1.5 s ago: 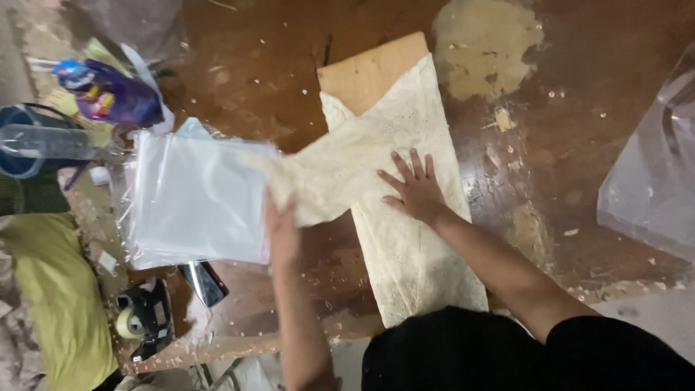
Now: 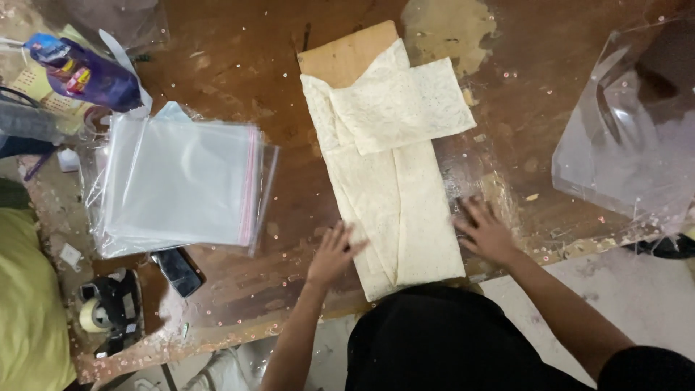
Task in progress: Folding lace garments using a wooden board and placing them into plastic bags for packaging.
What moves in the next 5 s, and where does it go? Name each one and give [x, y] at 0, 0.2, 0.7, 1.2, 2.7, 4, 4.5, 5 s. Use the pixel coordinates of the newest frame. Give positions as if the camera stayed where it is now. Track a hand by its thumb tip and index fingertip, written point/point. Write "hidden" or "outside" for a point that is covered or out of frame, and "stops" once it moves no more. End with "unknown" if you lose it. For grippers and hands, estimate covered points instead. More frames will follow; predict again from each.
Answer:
cream lace garment: [386, 174] [381, 174] [364, 112] [357, 120] [389, 191] [398, 199] [398, 199] [399, 225]
wooden folding board: [347, 56] [347, 56] [347, 56] [352, 64] [420, 251] [509, 292] [525, 93] [502, 83]
left hand: [348, 254]/[367, 237] [348, 251]/[371, 235] [304, 104]/[301, 109] [303, 128]/[289, 122] [360, 239]/[356, 234] [414, 177]/[414, 152] [392, 210]/[384, 186] [372, 253]/[356, 247]
right hand: [459, 234]/[446, 213] [446, 223]/[427, 216] [398, 71]/[408, 79] [387, 105]/[410, 89] [450, 197]/[458, 189] [562, 326]/[556, 334] [547, 164]/[565, 154] [418, 198]/[428, 180]

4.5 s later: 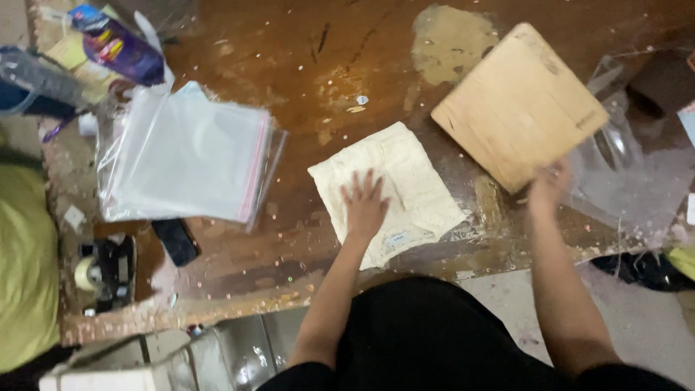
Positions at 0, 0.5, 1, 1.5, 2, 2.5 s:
cream lace garment: [389, 193] [391, 216] [396, 187] [388, 199] stops
wooden folding board: [519, 108] [499, 96] stops
left hand: [386, 199]/[380, 176] [363, 240]/[349, 236] [409, 225]/[399, 210] [257, 197]/[248, 192] [254, 203]/[247, 196] [219, 180]/[217, 174]
right hand: [534, 169]/[552, 162] [411, 190]/[423, 176] [395, 206]/[406, 194] [383, 198]/[402, 197] stops

